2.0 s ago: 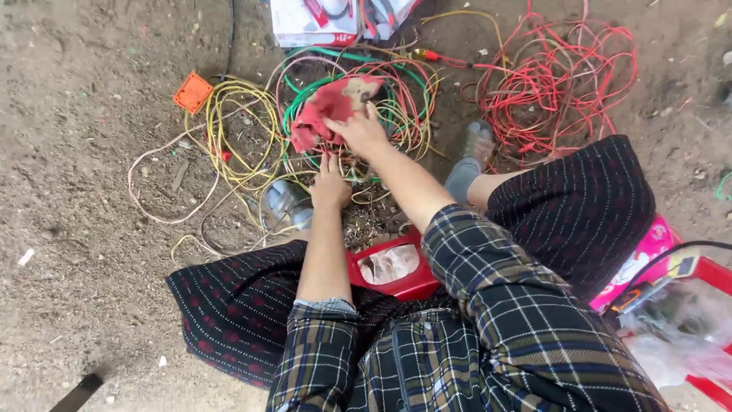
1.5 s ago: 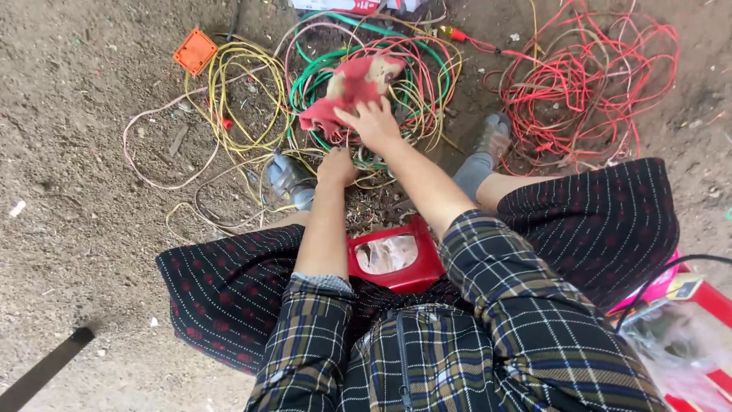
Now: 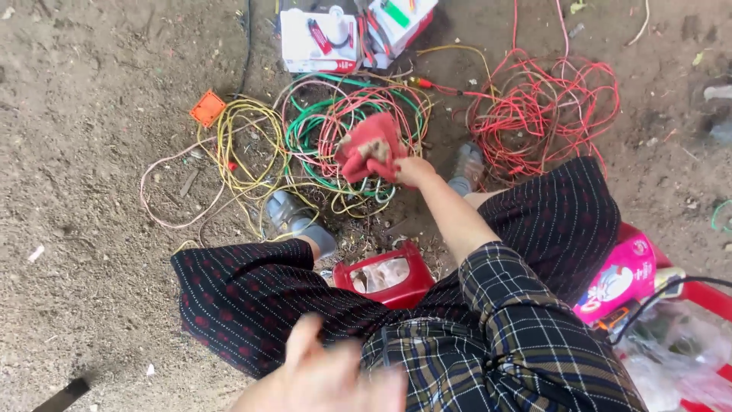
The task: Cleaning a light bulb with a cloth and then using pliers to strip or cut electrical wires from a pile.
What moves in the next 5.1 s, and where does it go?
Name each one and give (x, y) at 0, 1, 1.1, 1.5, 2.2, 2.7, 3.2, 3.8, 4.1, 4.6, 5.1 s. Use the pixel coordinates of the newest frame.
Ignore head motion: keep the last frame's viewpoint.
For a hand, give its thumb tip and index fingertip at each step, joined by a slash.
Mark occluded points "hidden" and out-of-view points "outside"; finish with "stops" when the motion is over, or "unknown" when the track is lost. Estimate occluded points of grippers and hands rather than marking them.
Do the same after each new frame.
red cloth with beige bear pattern: (371, 149) (370, 154) (370, 154) (370, 154) (370, 154) (370, 154) (370, 154) (370, 148) (362, 155) (287, 104) (336, 166)
white light bulb: (336, 26) (336, 26) (336, 26) (334, 25) (323, 86) (286, 130) (272, 132) (240, 104) (259, 108) (299, 122) (343, 137)
left hand: outside/(405, 343) (366, 246)/(364, 201) (366, 241)/(365, 196) (368, 238)/(365, 192) (300, 120)/(243, 39) (280, 118)/(253, 75) (277, 107)/(243, 80) (220, 82)/(220, 68) (201, 76)/(255, 93) (271, 119)/(296, 129) (306, 151)/(352, 179)
right hand: (397, 176)/(397, 169) (338, 32)/outside (346, 24)/outside (334, 13)/(322, 1) (325, 44)/(310, 50) (299, 87)/(286, 98) (292, 101)/(280, 102) (356, 155)/(346, 128) (360, 132)/(361, 136) (292, 144)/(299, 93) (344, 170)/(324, 143)

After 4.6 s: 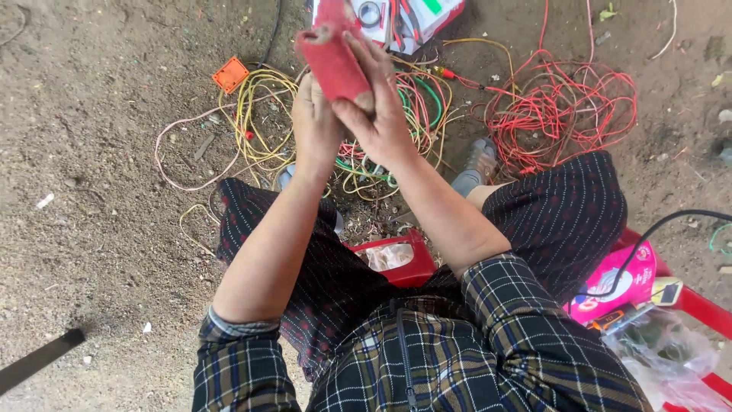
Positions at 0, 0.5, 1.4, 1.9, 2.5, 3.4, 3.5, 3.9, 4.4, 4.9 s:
red cloth with beige bear pattern: (335, 59) (382, 120) (359, 95) (405, 162) (373, 88) (384, 92) (401, 86) (444, 126) (432, 100) (466, 66)
white light bulb: (332, 96) (380, 142) (388, 117) (392, 106) (379, 123) (393, 121) (394, 121) (415, 121) (408, 83) (349, 33)
left hand: (318, 72)/(337, 89) (352, 104)/(389, 139) (375, 95)/(393, 124) (370, 98)/(366, 110) (360, 102)/(373, 119) (375, 108)/(377, 118) (384, 110)/(382, 120) (428, 150)/(391, 117) (409, 98)/(398, 91) (356, 39)/(343, 51)
right hand: (335, 100)/(350, 48) (396, 116)/(371, 97) (366, 141)/(362, 79) (412, 69)/(387, 84) (363, 97)/(375, 93) (382, 114)/(393, 87) (401, 99)/(405, 86) (444, 67)/(433, 79) (438, 78)/(422, 94) (481, 61)/(489, 64)

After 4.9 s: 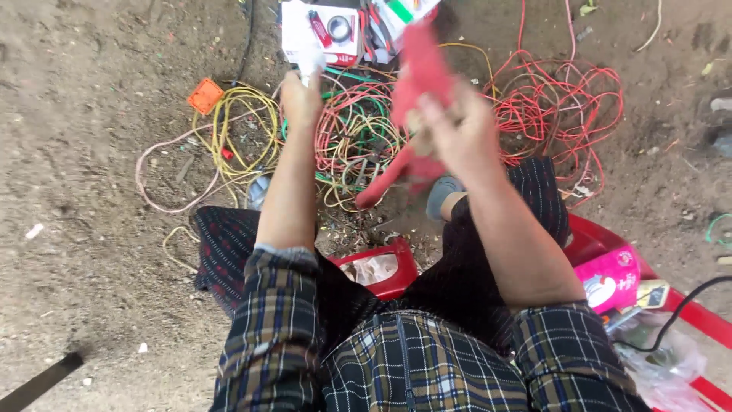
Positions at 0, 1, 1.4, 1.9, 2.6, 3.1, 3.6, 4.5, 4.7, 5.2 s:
red cloth with beige bear pattern: (416, 103) (467, 37) (456, 41) (454, 47) (456, 49) (467, 50) (464, 61) (395, 195) (392, 210) (385, 193)
white light bulb: (310, 62) (338, 19) (336, 22) (339, 18) (341, 19) (336, 26) stops
white light bulb: (297, 22) (297, 22) (297, 22) hidden hidden (296, 22) (280, 19) hidden hidden (365, 159)
left hand: (317, 68)/(307, 78) (340, 28)/(323, 10) (333, 36)/(317, 18) (340, 11)/(331, 1) (342, 16)/(334, 4) (309, 22)/(295, 28) (296, 24)/(292, 30) (380, 174)/(377, 174) (372, 169)/(361, 174) (375, 205)/(372, 196)
right hand: (426, 102)/(436, 103) (477, 43)/(485, 54) (465, 50)/(476, 54) (462, 53)/(476, 54) (462, 60)/(477, 67) (484, 60)/(488, 71) (503, 65)/(497, 80) (377, 202)/(390, 165) (382, 175)/(381, 164) (379, 160)/(369, 130)

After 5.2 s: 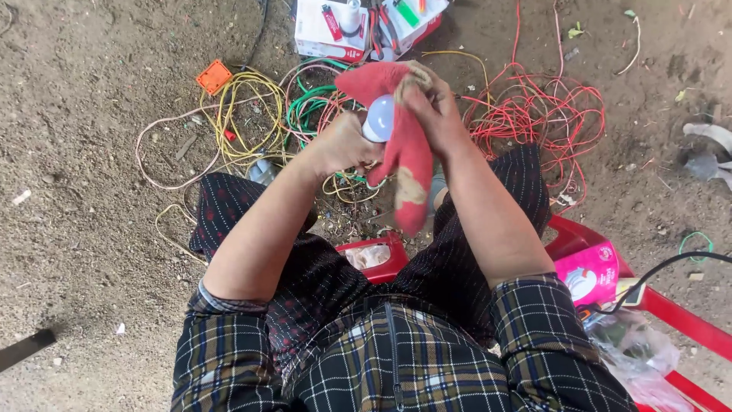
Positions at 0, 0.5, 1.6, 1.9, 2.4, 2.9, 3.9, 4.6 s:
red cloth with beige bear pattern: (403, 132) (399, 127) (401, 113) (393, 118) (374, 130) (398, 122) (387, 121) (388, 118)
white light bulb: (379, 119) (378, 111) (384, 97) (386, 93) (382, 103) (347, 64) (310, 23) (317, 32)
left hand: (388, 155)/(386, 147) (383, 139)/(380, 138) (387, 101)/(384, 93) (375, 78)/(386, 89) (368, 89)/(382, 97) (376, 77)/(380, 82) (314, 27)/(304, 23) (326, 33)/(309, 25)
right hand: (401, 96)/(393, 71) (379, 122)/(376, 77) (449, 57)/(435, 57) (391, 98)/(407, 59) (386, 110)/(386, 83) (412, 67)/(398, 77) (399, 127)/(386, 116) (393, 124)/(382, 111)

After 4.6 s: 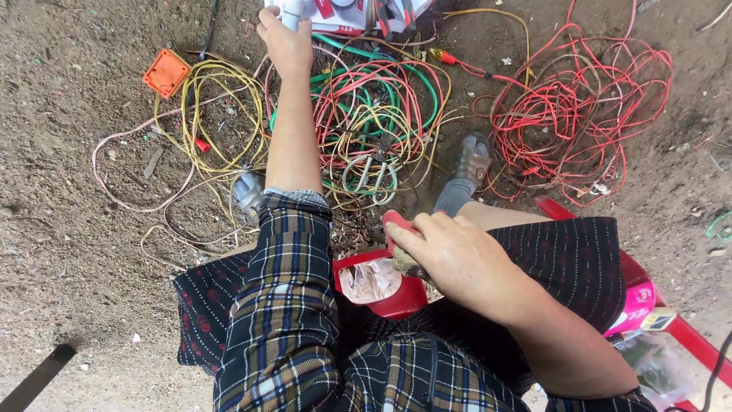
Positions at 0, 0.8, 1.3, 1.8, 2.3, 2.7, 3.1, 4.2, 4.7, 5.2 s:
red cloth with beige bear pattern: (401, 243) (392, 250) outside (349, 288) (371, 265) (342, 396) outside outside outside outside
small amber light bulb: (436, 54) (436, 54) (436, 54) (436, 54) (441, 45) (407, 65) (339, 311) (335, 318) (356, 327) (366, 329)
red bulb socket on red wire: (448, 58) (448, 58) (448, 58) (448, 58) (450, 53) (424, 78) (365, 328) (312, 329) (324, 332) (335, 334)
left hand: (305, 23)/(278, 13) (401, 266)/(386, 206) outside/(347, 375) (336, 279)/(344, 251) (377, 267)/(370, 283) (360, 354)/(346, 346) outside/(311, 378) outside/(289, 389) (317, 375)/(319, 409) (332, 393)/outside
right hand: (409, 255)/(392, 229) (403, 273)/(380, 204) (449, 138)/(451, 140) (456, 65)/(463, 51) (452, 58)/(459, 46) (429, 96)/(428, 91) outside/(353, 397) outside outside/(351, 386) outside/(359, 386)

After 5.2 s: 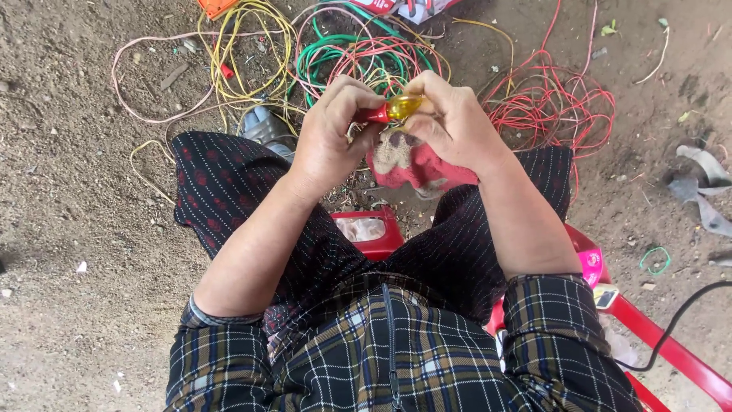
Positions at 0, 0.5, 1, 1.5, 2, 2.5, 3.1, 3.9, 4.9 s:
red cloth with beige bear pattern: (414, 162) (412, 158) (417, 166) (409, 157) (416, 158) (405, 159) (403, 159) (412, 162) (420, 133)
small amber light bulb: (405, 106) (411, 111) (411, 111) (410, 114) (407, 109) (404, 117) (406, 120) (406, 109) (430, 71)
red bulb socket on red wire: (376, 113) (382, 114) (383, 115) (382, 117) (381, 115) (378, 122) (379, 122) (380, 115) (353, 121)
left hand: (380, 123)/(380, 105) (390, 128)/(386, 107) (394, 127)/(382, 113) (387, 125)/(383, 115) (387, 125)/(382, 113) (376, 123)/(381, 119) (379, 122)/(378, 120) (379, 111)/(381, 109) (396, 130)/(390, 95)
right hand: (407, 119)/(407, 108) (402, 122)/(406, 103) (404, 114)/(407, 116) (403, 129)/(403, 100) (406, 116)/(405, 109) (399, 136)/(397, 92) (400, 126)/(398, 110) (401, 126)/(403, 92) (433, 81)/(430, 51)

